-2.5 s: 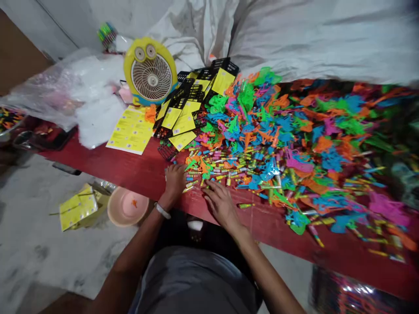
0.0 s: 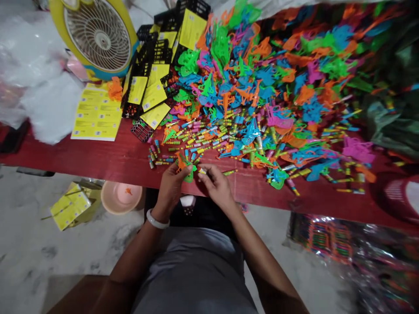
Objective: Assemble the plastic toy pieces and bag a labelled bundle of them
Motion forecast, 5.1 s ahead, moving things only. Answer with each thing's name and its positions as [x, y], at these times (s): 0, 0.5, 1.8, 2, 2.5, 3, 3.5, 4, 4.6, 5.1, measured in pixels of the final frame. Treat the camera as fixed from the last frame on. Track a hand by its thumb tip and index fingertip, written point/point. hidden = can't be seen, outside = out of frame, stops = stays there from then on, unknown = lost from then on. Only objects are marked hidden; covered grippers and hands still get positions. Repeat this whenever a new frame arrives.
orange toy gun with green trigger: [170, 134] [170, 134] [175, 153] [181, 156] [192, 166] [190, 180] [190, 182] [188, 186] hidden hidden
green-tipped toy dart: hidden hidden [223, 165] [229, 177] [214, 171] [207, 173] [208, 176] [205, 183] hidden hidden
left hand: [194, 167]/[191, 162] [196, 167]/[194, 162] [173, 160]/[171, 159] [181, 163]/[179, 162] [191, 171]/[190, 166] [197, 174]/[197, 172] [197, 175]/[198, 174] [198, 173]/[198, 174] [181, 172]/[158, 155] [187, 167]/[178, 147]
right hand: [199, 176]/[197, 170] [199, 175]/[199, 171] [222, 167]/[219, 162] [228, 176]/[227, 172] [201, 169]/[204, 175] [198, 174]/[201, 177] [198, 175]/[201, 176] [197, 183]/[194, 180] [181, 158]/[193, 156] [193, 160]/[196, 156]

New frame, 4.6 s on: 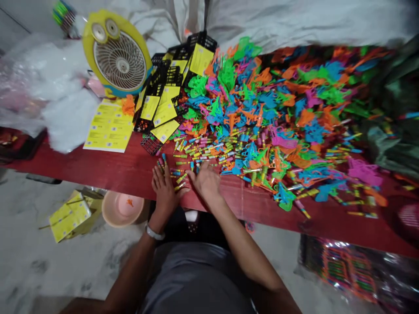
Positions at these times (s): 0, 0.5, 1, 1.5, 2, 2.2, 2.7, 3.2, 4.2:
blue toy gun with orange trigger: hidden hidden hidden hidden hidden hidden [239, 156] [206, 173] [197, 185]
green-tipped toy dart: hidden hidden hidden hidden hidden [236, 144] [230, 160] [223, 179] [211, 199]
left hand: [187, 184]/[165, 166] [193, 179]/[185, 159] [199, 162]/[202, 153] [215, 136]/[219, 132] [217, 136]/[220, 133] [207, 146]/[212, 145] [220, 159]/[220, 152] [207, 169]/[202, 168] [204, 188]/[201, 187]
right hand: [187, 170]/[199, 169] [199, 172]/[202, 169] [209, 160]/[207, 153] [230, 135]/[226, 128] [232, 146]/[227, 139] [231, 148]/[227, 143] [250, 155]/[244, 160] [214, 177]/[215, 184] [204, 198]/[198, 192]

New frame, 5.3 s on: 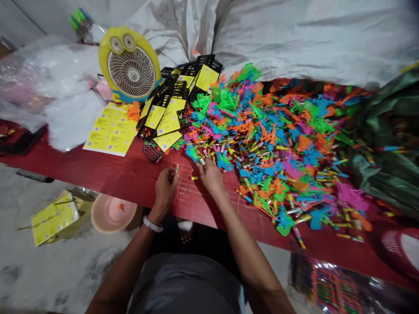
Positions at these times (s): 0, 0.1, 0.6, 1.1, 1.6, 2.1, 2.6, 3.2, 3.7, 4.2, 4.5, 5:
blue toy gun with green trigger: [192, 154] [202, 152] [184, 180] [204, 203] [202, 208] [200, 221] hidden hidden hidden hidden hidden hidden
blue toy gun with green trigger: [224, 161] [224, 161] [224, 161] [224, 161] [224, 161] [224, 161] [226, 161] [191, 193] [195, 201] [196, 202] [196, 205] hidden
green-tipped toy dart: [202, 162] [212, 164] [211, 183] [209, 195] [208, 196] [208, 214] hidden hidden hidden hidden hidden hidden
left hand: [178, 174]/[178, 171] [187, 176]/[188, 172] [187, 181]/[183, 183] [201, 203]/[204, 201] [200, 203]/[201, 209] [204, 211]/[200, 218] [206, 183]/[207, 174] [197, 188]/[195, 189] [203, 195]/[201, 199] [205, 196]/[200, 200] [206, 200]/[199, 206] [213, 149]/[212, 131]
right hand: [199, 165]/[200, 164] [205, 164]/[206, 167] [207, 183]/[202, 183] [208, 198]/[200, 191] [207, 199]/[200, 193] [208, 215]/[198, 210] [236, 169]/[234, 164] [209, 197]/[208, 183] [204, 199]/[201, 194] [205, 199]/[201, 196] [203, 207]/[199, 209] [249, 173]/[254, 158]

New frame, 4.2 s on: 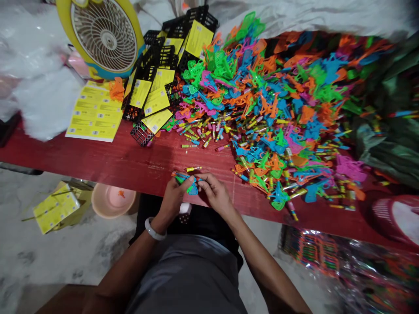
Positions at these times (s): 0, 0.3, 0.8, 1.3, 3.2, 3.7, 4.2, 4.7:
left hand: [197, 177]/[193, 182] [199, 182]/[193, 188] [206, 127]/[204, 107] [190, 130]/[202, 119] [195, 173]/[194, 173] [193, 175]/[190, 174] [192, 174]/[190, 175] [172, 156]/[179, 148]
right hand: [199, 181]/[194, 178] [197, 189]/[194, 191] [245, 150]/[250, 133] [204, 154]/[197, 147] unknown

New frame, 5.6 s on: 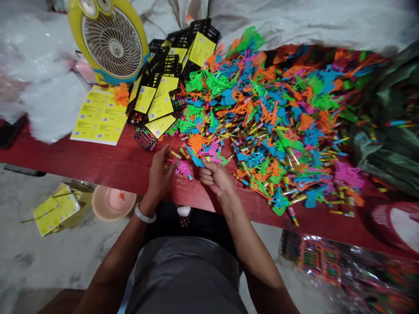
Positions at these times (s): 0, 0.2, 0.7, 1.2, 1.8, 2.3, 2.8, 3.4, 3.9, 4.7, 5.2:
blue toy gun with green trigger: [194, 158] [191, 165] [194, 184] [192, 187] hidden hidden hidden hidden hidden hidden hidden
pink toy gun: [185, 169] [185, 169] [185, 169] [185, 169] [185, 169] [184, 164] [191, 177] [193, 185] [191, 188] [284, 154] [290, 166]
orange toy gun: [197, 142] [197, 142] [197, 142] [197, 142] [197, 142] [197, 142] [197, 142] [197, 142] [197, 142] [197, 142] [187, 156]
yellow toy dart: [208, 160] [211, 175] [204, 178] [200, 186] hidden hidden hidden hidden hidden hidden hidden
blue-tipped toy dart: [191, 177] [191, 177] [191, 177] [191, 177] [191, 177] [191, 177] [191, 177] [191, 177] [191, 177] [191, 177] [212, 173]
left hand: [178, 162]/[175, 150] [185, 168]/[190, 173] [196, 177]/[192, 177] [196, 180]/[192, 182] [174, 165]/[177, 160] [179, 168]/[178, 165] [191, 170]/[186, 169] [197, 178]/[188, 176] [196, 180]/[190, 180] [196, 155]/[191, 156] [184, 155]/[178, 158]
right hand: [199, 159]/[206, 168] [202, 172]/[202, 174] [202, 181]/[199, 178] [199, 188]/[193, 186] [224, 167]/[220, 164] [216, 170]/[217, 171] [196, 174]/[194, 177] [199, 180]/[193, 174] [198, 186]/[191, 180] [266, 168]/[279, 154] [206, 173]/[208, 172]

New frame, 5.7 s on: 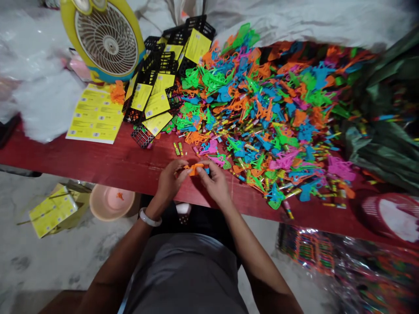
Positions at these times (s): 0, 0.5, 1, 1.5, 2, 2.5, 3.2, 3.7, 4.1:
orange toy gun: [194, 168] [184, 177] [185, 178] [190, 178] [251, 144] stops
pink toy gun with blue trigger: [209, 147] [209, 147] [209, 147] [209, 147] [210, 145] [196, 165] [179, 173] [180, 174] [203, 165]
blue-tipped toy dart: [206, 175] [204, 183] [201, 178] [201, 183] hidden hidden hidden hidden hidden
left hand: [191, 169]/[185, 166] [189, 174]/[187, 170] [193, 176]/[189, 174] [195, 176]/[192, 175] [196, 170]/[199, 167] [201, 170]/[197, 163] [183, 171]/[181, 169] [186, 169]/[183, 169] [195, 169]/[194, 170]

